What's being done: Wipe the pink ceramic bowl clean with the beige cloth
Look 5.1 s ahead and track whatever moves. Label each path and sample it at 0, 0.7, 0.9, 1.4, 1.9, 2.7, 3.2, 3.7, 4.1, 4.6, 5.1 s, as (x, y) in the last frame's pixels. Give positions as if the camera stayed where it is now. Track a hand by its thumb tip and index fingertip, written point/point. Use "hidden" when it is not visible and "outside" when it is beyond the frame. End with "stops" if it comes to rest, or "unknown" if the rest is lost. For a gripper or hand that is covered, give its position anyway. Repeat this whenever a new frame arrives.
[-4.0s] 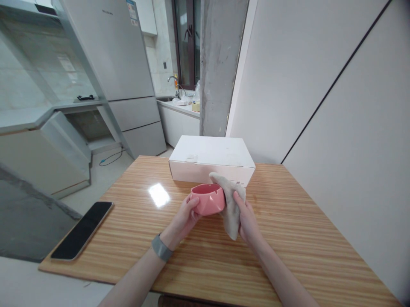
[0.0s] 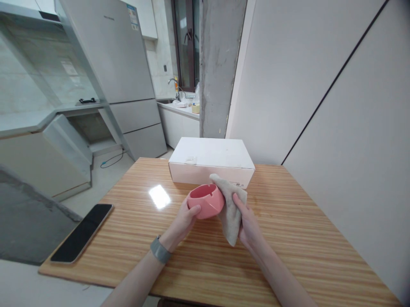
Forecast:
pink ceramic bowl: (206, 200) (204, 195) (209, 196) (206, 200) (203, 199) (209, 204) (201, 199) (213, 197) (212, 206) (205, 199) (210, 197)
left hand: (200, 205)/(202, 189) (198, 198)/(199, 186) (203, 205)/(198, 184) (206, 210)/(198, 188) (200, 202)/(193, 184) (204, 213)/(203, 190) (201, 203)/(194, 185) (202, 203)/(204, 185) (209, 222)/(206, 190) (207, 210)/(197, 186) (202, 206)/(200, 184)

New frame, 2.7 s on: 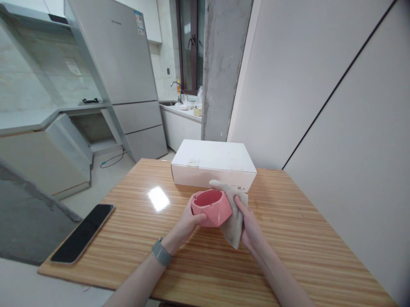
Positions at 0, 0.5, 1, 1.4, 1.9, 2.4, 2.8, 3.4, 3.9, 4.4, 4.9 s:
pink ceramic bowl: (212, 207) (204, 202) (215, 200) (215, 209) (207, 202) (212, 199) (215, 208) (207, 202) (217, 202) (217, 208) (213, 203)
left hand: (207, 216)/(206, 193) (203, 205)/(196, 187) (205, 205)/(206, 188) (212, 225)/(209, 192) (210, 213)/(200, 189) (205, 209)/(203, 187) (214, 228)/(206, 187) (210, 215)/(199, 185) (209, 214)/(205, 186) (212, 226)/(208, 190) (211, 214)/(206, 189)
right hand: (234, 196)/(228, 195) (231, 198)/(224, 194) (241, 193)/(235, 191) (238, 194)/(232, 193) (234, 196)/(228, 196) (240, 193)/(234, 192) (240, 193)/(232, 192) (237, 196)/(230, 195) (243, 192)/(236, 191) (241, 193)/(233, 193) (238, 194)/(233, 192)

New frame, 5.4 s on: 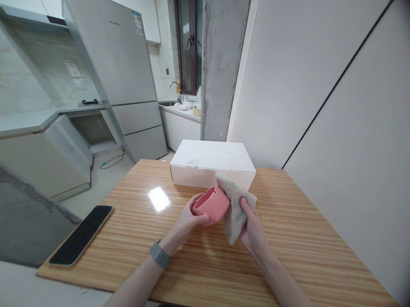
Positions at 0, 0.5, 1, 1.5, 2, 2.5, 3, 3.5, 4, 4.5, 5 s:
pink ceramic bowl: (211, 206) (210, 208) (207, 203) (200, 196) (195, 194) (200, 197) (207, 202) (212, 210) (204, 205) (199, 199) (199, 198)
beige cloth: (235, 207) (233, 206) (230, 206) (222, 212) (219, 217) (224, 214) (229, 212) (233, 211) (224, 208) (219, 209) (219, 211)
left hand: (210, 218)/(206, 194) (202, 209)/(213, 201) (200, 203)/(211, 196) (198, 201)/(203, 190) (201, 200)/(189, 190) (210, 209)/(190, 189) (216, 220)/(198, 191) (212, 224)/(208, 196) (203, 213)/(207, 195) (198, 205)/(205, 193) (202, 206)/(202, 191)
right hand: (240, 197)/(235, 195) (235, 201)/(230, 203) (232, 198)/(228, 195) (225, 202)/(219, 198) (224, 202)/(216, 199) (228, 202)/(222, 200) (233, 199)/(227, 198) (236, 197)/(229, 197) (224, 210)/(219, 203) (218, 217)/(215, 205) (221, 217)/(214, 204)

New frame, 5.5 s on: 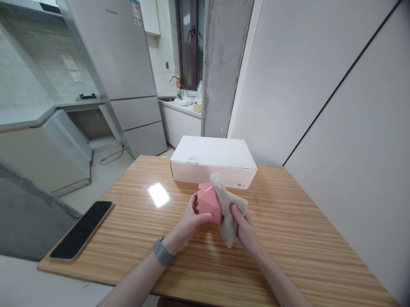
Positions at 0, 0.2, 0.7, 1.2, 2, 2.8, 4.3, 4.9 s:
pink ceramic bowl: (209, 203) (212, 206) (203, 194) (198, 191) (209, 199) (217, 213) (274, 204) (279, 211)
beige cloth: (228, 210) (232, 209) (224, 210) (223, 218) (296, 276) (305, 284) stops
left hand: (212, 215)/(207, 192) (214, 221)/(211, 194) (204, 206)/(200, 186) (204, 201)/(190, 180) (211, 207)/(198, 184) (225, 230)/(213, 193) (213, 206)/(210, 194) (214, 207)/(214, 208)
right hand: (231, 205)/(223, 210) (234, 200)/(226, 201) (227, 200)/(220, 198) (230, 201)/(221, 200) (298, 249)/(290, 239) (223, 242)/(231, 191) (267, 213)/(281, 193) (278, 199)/(273, 189)

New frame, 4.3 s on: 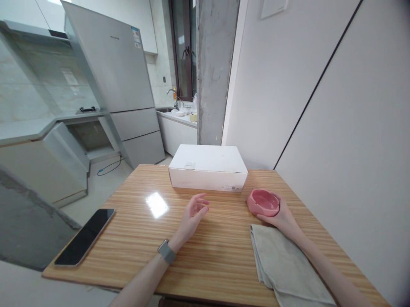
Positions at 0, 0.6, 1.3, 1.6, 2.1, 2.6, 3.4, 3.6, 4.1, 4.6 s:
left hand: (207, 207)/(205, 197) (208, 208)/(209, 209) (207, 237)/(207, 248) stops
right hand: (258, 213)/(270, 194) (263, 197)/(259, 189) (208, 240)/(208, 248) stops

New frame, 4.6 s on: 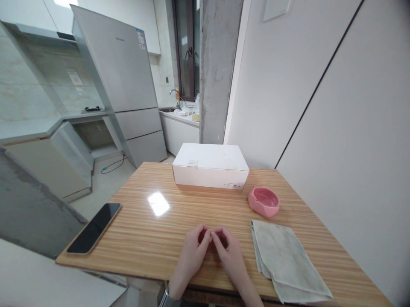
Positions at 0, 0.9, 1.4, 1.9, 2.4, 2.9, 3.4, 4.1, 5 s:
pink ceramic bowl: (264, 201) (263, 200) (231, 202) (152, 201) (149, 194) stops
beige cloth: (286, 260) (286, 260) (286, 260) (286, 260) (286, 260) (286, 260) (286, 260) (233, 257) (138, 233)
left hand: (211, 231)/(212, 240) (211, 232)/(212, 241) (209, 236)/(207, 249) (194, 242)/(191, 263) (192, 242)/(189, 263) (190, 242)/(191, 262) (194, 240)/(196, 259) (216, 243)/(213, 227) (129, 225)/(122, 221)
right hand: (212, 233)/(211, 240) (256, 205)/(266, 188) (226, 205)/(234, 188) (144, 214)/(160, 184) (140, 205)/(157, 180) (145, 198)/(160, 178) (279, 231)/(270, 218) (246, 242)/(252, 246) (255, 234)/(253, 232)

